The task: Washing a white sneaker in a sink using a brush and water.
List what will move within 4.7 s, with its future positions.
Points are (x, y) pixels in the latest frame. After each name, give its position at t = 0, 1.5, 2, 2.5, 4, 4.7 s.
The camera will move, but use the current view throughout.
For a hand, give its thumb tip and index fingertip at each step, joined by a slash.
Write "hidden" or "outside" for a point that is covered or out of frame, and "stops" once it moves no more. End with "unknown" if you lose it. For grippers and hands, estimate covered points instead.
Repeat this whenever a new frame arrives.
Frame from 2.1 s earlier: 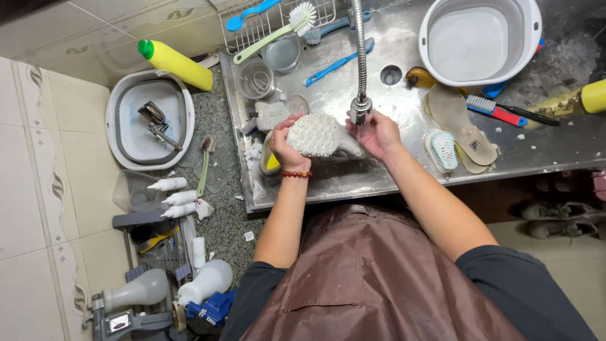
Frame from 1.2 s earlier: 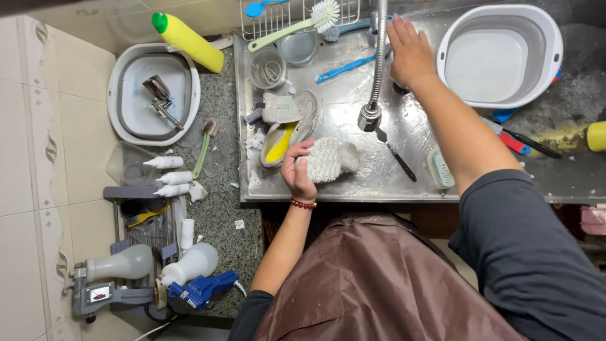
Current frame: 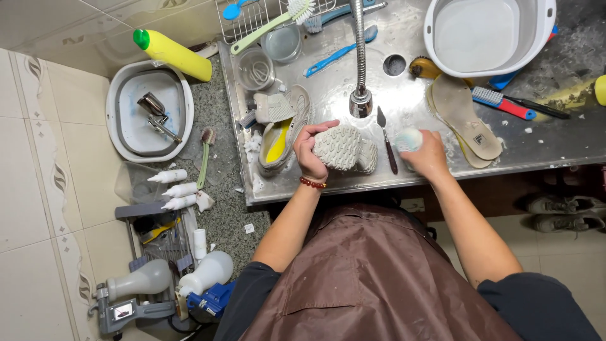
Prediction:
white sneaker with knobbly sole: (343, 150) (332, 141) (340, 139) (364, 138) (336, 138) (334, 141)
white scrub brush with teal bristles: (409, 140) (353, 141) (366, 131) (387, 134) (368, 134) (368, 144)
left hand: (311, 140)/(326, 130) (321, 127)/(336, 124) (330, 128)/(345, 127) (356, 123)/(372, 127) (318, 125)/(333, 123) (319, 130)/(329, 126)
right hand: (401, 158)/(414, 132) (347, 151)/(358, 118) (355, 146)/(365, 113) (380, 135)/(390, 100) (356, 155)/(358, 123) (352, 171)/(356, 139)

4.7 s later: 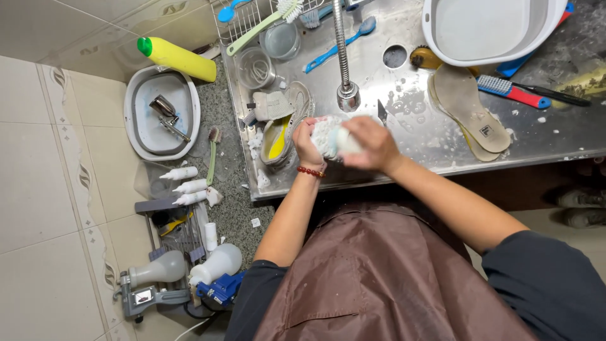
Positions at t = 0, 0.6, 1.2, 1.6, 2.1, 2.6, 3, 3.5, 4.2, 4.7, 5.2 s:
white sneaker with knobbly sole: (325, 136) (335, 128) (314, 135) (318, 141) (324, 145) (368, 149) (370, 141) (353, 154) (317, 163) (305, 156) (305, 151)
white scrub brush with teal bristles: (346, 141) (366, 127) (328, 142) (338, 139) (353, 137) (393, 127) (383, 139) (385, 135) (332, 150) (316, 150) (312, 135)
left hand: (309, 126)/(320, 122) (316, 126)/(315, 112) (300, 133)/(306, 119) (297, 137)/(303, 123) (304, 147)/(306, 127) (378, 163)/(372, 131) (382, 153)/(376, 116) (336, 147)/(339, 136) (302, 158)/(308, 148) (295, 151)/(299, 145) (295, 140)/(302, 134)
right hand: (337, 167)/(339, 136) (353, 145)/(362, 121) (324, 152)/(330, 119) (325, 164)/(328, 132) (338, 156)/(348, 128) (380, 147)/(387, 112) (374, 162)/(376, 124) (381, 142)/(386, 114) (331, 141)/(340, 120) (315, 147)/(321, 125) (310, 136)/(316, 116)

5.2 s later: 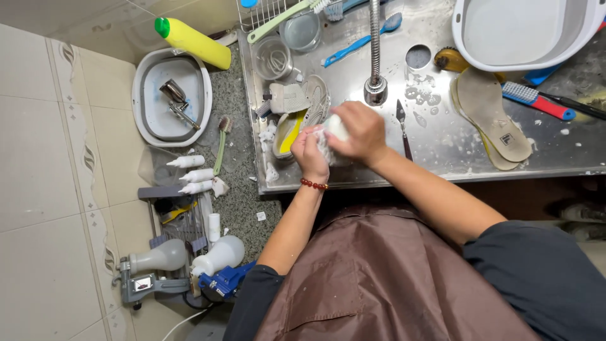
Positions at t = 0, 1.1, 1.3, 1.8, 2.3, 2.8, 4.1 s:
white sneaker with knobbly sole: (324, 145) (341, 139) (334, 132) (335, 136) (342, 143) (325, 154) (352, 149)
white scrub brush with teal bristles: (335, 129) (353, 112) (351, 142) (342, 146) (382, 123) (350, 145) (381, 140)
left hand: (314, 134)/(322, 128) (319, 128)/(331, 124) (313, 123)/(327, 122) (318, 127)/(324, 125) (312, 142)/(312, 136) (303, 150)/(306, 140) (343, 169)/(330, 142)
right hand: (333, 130)/(341, 110) (339, 128)/(346, 104) (337, 155)/(342, 129) (334, 147)/(341, 121) (366, 128)/(373, 111) (340, 150)/(347, 131) (391, 116)/(376, 105)

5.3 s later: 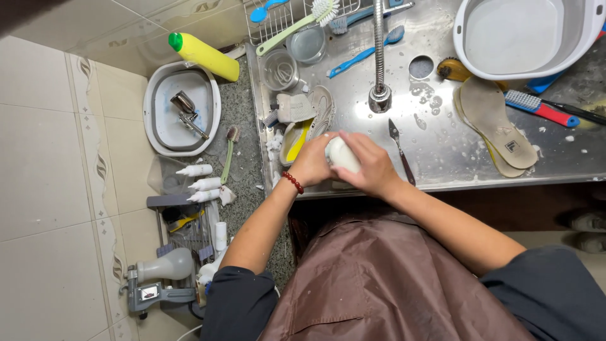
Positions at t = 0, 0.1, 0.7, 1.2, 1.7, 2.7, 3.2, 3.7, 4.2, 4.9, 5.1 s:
white sneaker with knobbly sole: (330, 156) (334, 155) (337, 149) (352, 158) (340, 154) (361, 150) (362, 151) (364, 144) (382, 148) (397, 152) (394, 144)
white scrub brush with teal bristles: (343, 155) (353, 147) (354, 134) (357, 130) (351, 142) (387, 143) (382, 139) (387, 141) (396, 159) (428, 113) (426, 125)
left hand: (343, 174)/(341, 136) (342, 178)/(338, 136) (339, 171)/(338, 131) (333, 172)/(342, 133) (332, 172)/(341, 131) (355, 170)/(362, 128) (360, 168)/(367, 128) (361, 166)/(364, 124) (390, 169)/(383, 129) (397, 175)/(397, 137) (398, 168)/(391, 126)
right hand: (341, 159)/(348, 123) (342, 160)/(348, 124) (345, 152)/(347, 120) (346, 144)/(346, 114) (350, 165)/(345, 129) (389, 145)/(392, 126) (372, 139)/(388, 114) (376, 139)/(391, 117) (394, 153)/(411, 120) (410, 123)/(428, 101) (433, 106)/(433, 111)

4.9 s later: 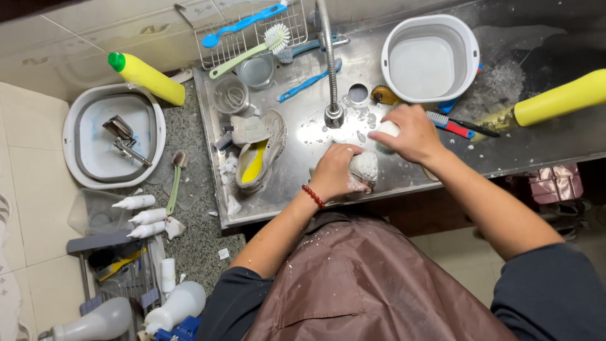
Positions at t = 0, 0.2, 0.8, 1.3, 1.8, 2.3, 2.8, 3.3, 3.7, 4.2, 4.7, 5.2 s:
white sneaker with knobbly sole: (363, 168) (360, 161) (344, 156) (334, 156) (329, 159) (354, 167) (348, 171) (329, 189) (321, 187) (325, 183) (327, 184) (332, 179)
white scrub brush with teal bristles: (386, 132) (383, 143) (360, 158) (351, 154) (346, 145) (366, 148) (370, 155) (348, 172) (339, 180) (347, 180) (354, 162) (362, 140)
left hand: (365, 188)/(362, 154) (365, 182)/(356, 144) (350, 169)/(336, 137) (341, 165)/(324, 129) (341, 164)/(326, 135) (360, 183)/(350, 147) (353, 189)/(344, 156) (317, 201)/(325, 176) (303, 203)/(314, 178) stops
right hand: (372, 141)/(385, 122) (389, 126)/(386, 131) (354, 176)/(355, 139) (347, 164)/(361, 134) (342, 163)/(355, 135) (362, 167)/(358, 128) (367, 178)/(356, 144) (345, 192)/(338, 162) (338, 188)/(337, 161) (340, 195)/(338, 168) (346, 177)/(347, 151) (356, 148)/(362, 126)

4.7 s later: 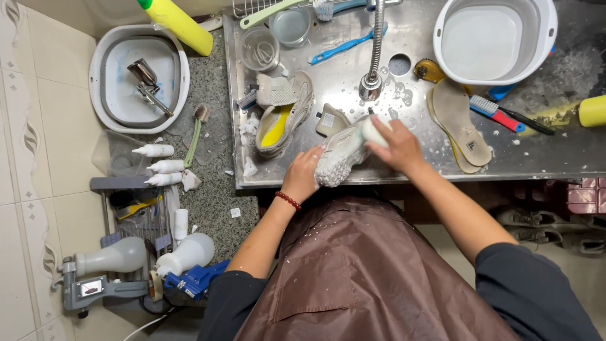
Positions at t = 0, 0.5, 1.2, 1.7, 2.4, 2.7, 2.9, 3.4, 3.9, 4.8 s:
white sneaker with knobbly sole: (342, 152) (348, 148) (352, 142) (347, 141) (350, 140) (349, 140) (353, 138) (352, 137) (354, 134) (345, 120)
white scrub brush with teal bristles: (375, 132) (386, 109) (387, 103) (377, 131) (380, 105) (374, 113) (386, 105) (378, 112) (385, 104) (407, 116)
left hand: (311, 172)/(323, 147) (313, 173)/(325, 146) (318, 169)/(333, 133) (314, 169)/(333, 138) (323, 168)/(331, 135) (323, 165)/(332, 135) (326, 166)/(330, 135) (335, 167)/(331, 129) (333, 168)/(330, 130) (328, 153)/(317, 114)
right hand: (364, 147)/(369, 119) (380, 117)/(389, 94) (385, 109)/(400, 79) (374, 136)/(382, 110) (371, 118)/(382, 94) (374, 110)/(390, 87) (374, 115)/(388, 92) (376, 114)/(392, 95) (379, 108)/(394, 86) (390, 9)/(406, 0)

